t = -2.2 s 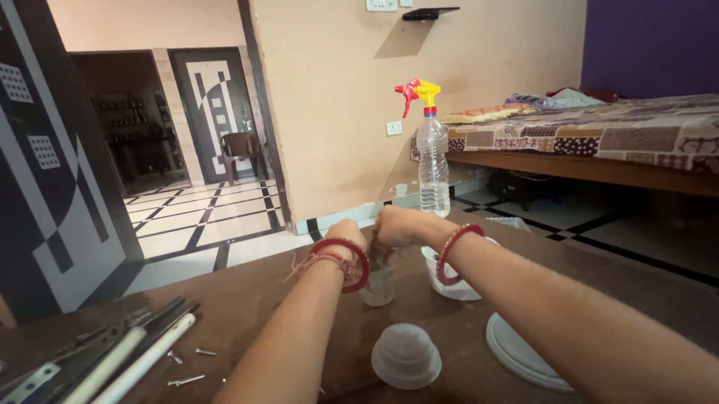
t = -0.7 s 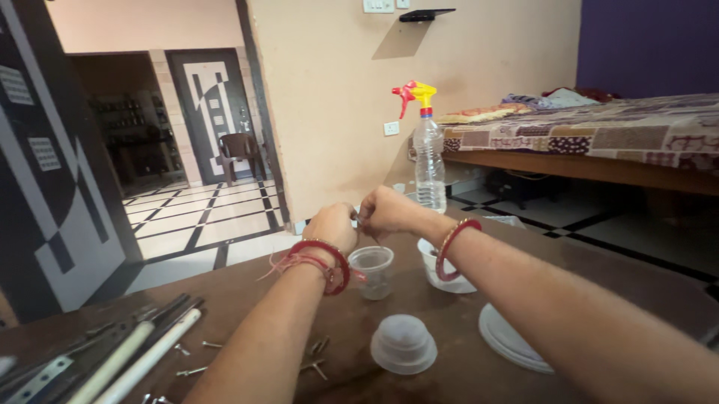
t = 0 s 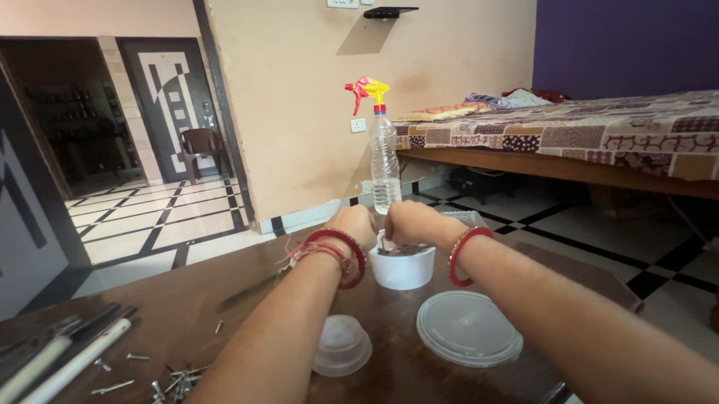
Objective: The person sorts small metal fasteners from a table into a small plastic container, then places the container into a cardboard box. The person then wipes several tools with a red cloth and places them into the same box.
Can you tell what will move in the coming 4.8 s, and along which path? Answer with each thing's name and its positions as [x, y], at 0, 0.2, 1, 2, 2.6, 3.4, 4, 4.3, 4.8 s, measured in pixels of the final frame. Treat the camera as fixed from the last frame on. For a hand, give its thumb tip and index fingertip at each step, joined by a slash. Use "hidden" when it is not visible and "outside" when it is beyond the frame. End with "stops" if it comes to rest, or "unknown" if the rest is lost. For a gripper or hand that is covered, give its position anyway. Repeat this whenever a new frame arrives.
left hand: [368, 236]/[377, 232] [352, 238]/[361, 234] [216, 331]/[226, 319] [165, 335]/[177, 317] [216, 298]/[224, 286] [322, 253]/[328, 248] [163, 347]/[154, 354] [141, 346]/[144, 340] [193, 378]/[193, 370]
right hand: [400, 242]/[390, 238] [384, 227]/[377, 229] [244, 350]/[245, 341] [226, 350]/[233, 346] [258, 302]/[256, 291] [364, 230]/[359, 226] [240, 386]/[235, 372] [250, 389]/[245, 383] [277, 345]/[259, 326]

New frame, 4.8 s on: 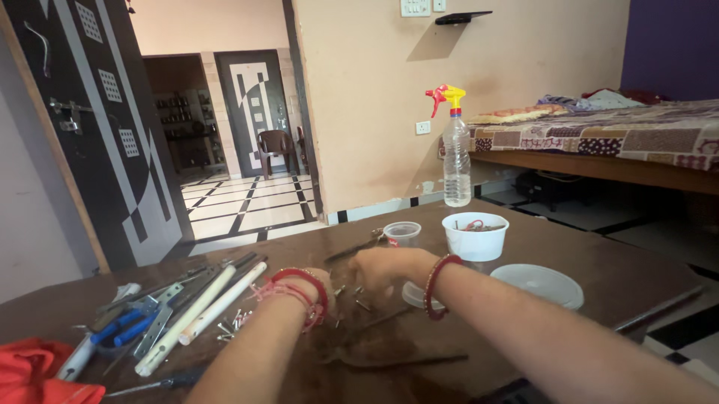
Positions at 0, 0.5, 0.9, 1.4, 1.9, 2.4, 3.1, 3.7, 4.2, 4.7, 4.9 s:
left hand: [316, 311]/[314, 308] [315, 299]/[313, 290] [269, 329]/[259, 317] [289, 315]/[294, 301] [277, 330]/[273, 328] [277, 295]/[283, 291] [285, 297]/[294, 291] [305, 285]/[312, 281] [380, 243]/[373, 237] [387, 248]/[379, 242] [385, 240]/[378, 236]
right hand: [376, 298]/[360, 284] [349, 298]/[337, 298] [350, 314]/[347, 293] [320, 314]/[314, 302] [300, 330]/[294, 309] [304, 322]/[302, 309] [314, 319]/[307, 302] [335, 291]/[328, 285] [392, 224]/[385, 217] [407, 238]/[399, 238] [400, 233]/[391, 230]

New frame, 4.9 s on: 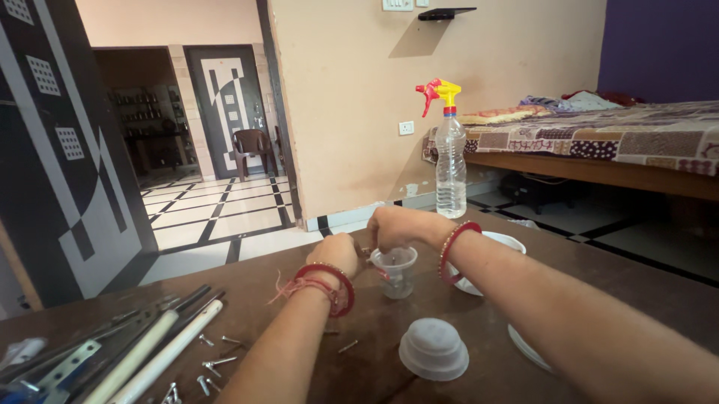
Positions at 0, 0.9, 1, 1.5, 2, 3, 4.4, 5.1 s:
left hand: [370, 264]/[361, 257] [310, 237]/[313, 239] [299, 239]/[298, 246] [105, 278]/[90, 258] [164, 323]/[155, 305] outside/[201, 371] [245, 340]/[248, 324] [338, 270]/[342, 260]
right hand: [387, 253]/[376, 249] [305, 229]/[306, 231] [289, 233]/[293, 235] [202, 287]/[224, 278] outside/[162, 401] outside/[245, 377] [275, 344]/[268, 343] [365, 252]/[358, 251]

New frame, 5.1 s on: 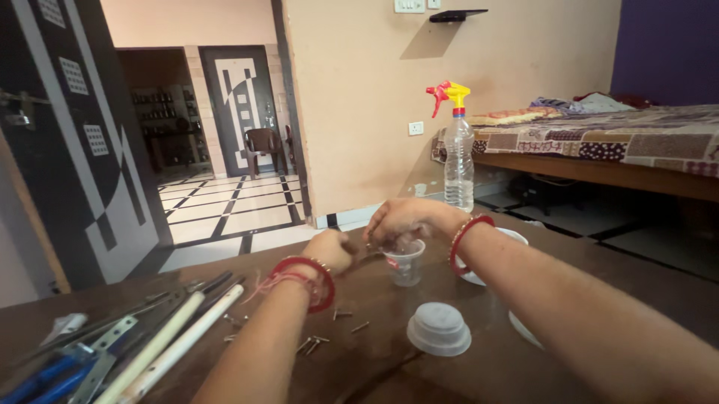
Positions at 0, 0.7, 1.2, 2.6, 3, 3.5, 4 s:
bunch of small metal screws and nails: [312, 340] [312, 340] [312, 340] [312, 340] [312, 340] [312, 340] [273, 357]
left hand: [351, 260]/[355, 252] [378, 252]/[383, 240] [396, 245]/[400, 232] [344, 277]/[354, 271] [237, 364]/[240, 344] [251, 325]/[266, 320] [243, 313]/[261, 306]
right hand: [377, 244]/[371, 243] [404, 241]/[398, 238] [428, 226]/[419, 224] [389, 280]/[374, 278] [352, 325]/[358, 320] [299, 348]/[303, 326] [293, 359]/[258, 363]

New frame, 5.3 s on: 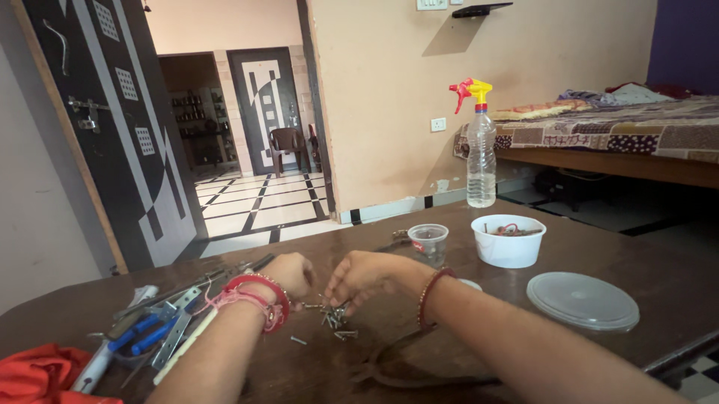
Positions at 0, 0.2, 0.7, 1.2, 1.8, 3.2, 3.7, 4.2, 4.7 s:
bunch of small metal screws and nails: [335, 310] [339, 306] [376, 254] [491, 212] [505, 234] stops
left hand: [301, 288]/[312, 283] [307, 291]/[319, 283] [348, 262]/[358, 260] [468, 224]/[469, 222] [461, 231]/[471, 228] [413, 231]/[419, 226] [478, 228]/[472, 223] [475, 225]/[471, 222] [471, 228]/[471, 225]
right hand: [337, 300]/[330, 300] [342, 294]/[336, 295] [370, 245]/[361, 245] [480, 210]/[473, 206] [498, 210]/[485, 206] [454, 209]/[448, 208] [486, 239]/[500, 227] [483, 243]/[491, 233] [478, 238]/[483, 233]

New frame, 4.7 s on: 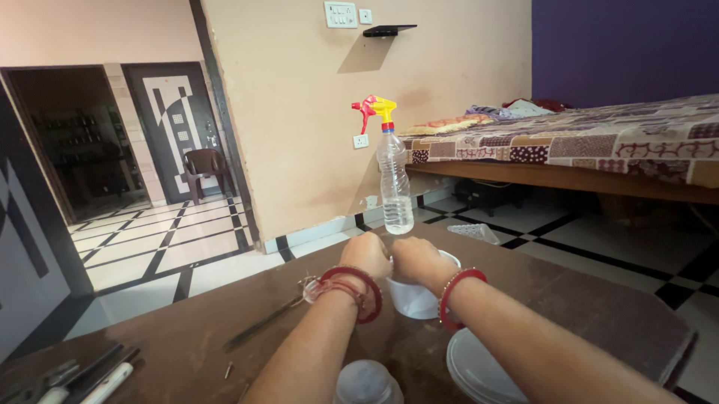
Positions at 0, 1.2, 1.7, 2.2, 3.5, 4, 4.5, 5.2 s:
left hand: [385, 263]/[386, 259] [372, 259]/[376, 256] [348, 260]/[358, 251] [344, 264]/[356, 256] [384, 264]/[377, 257] [376, 263]/[373, 264] [375, 266]/[380, 261] [307, 253]/[309, 254]
right hand: [395, 271]/[401, 265] [395, 271]/[395, 257] [397, 247]/[399, 241] [399, 246]/[395, 246] [400, 274]/[408, 273] [396, 261]/[398, 266] [390, 283]/[388, 281] [335, 270]/[334, 264]

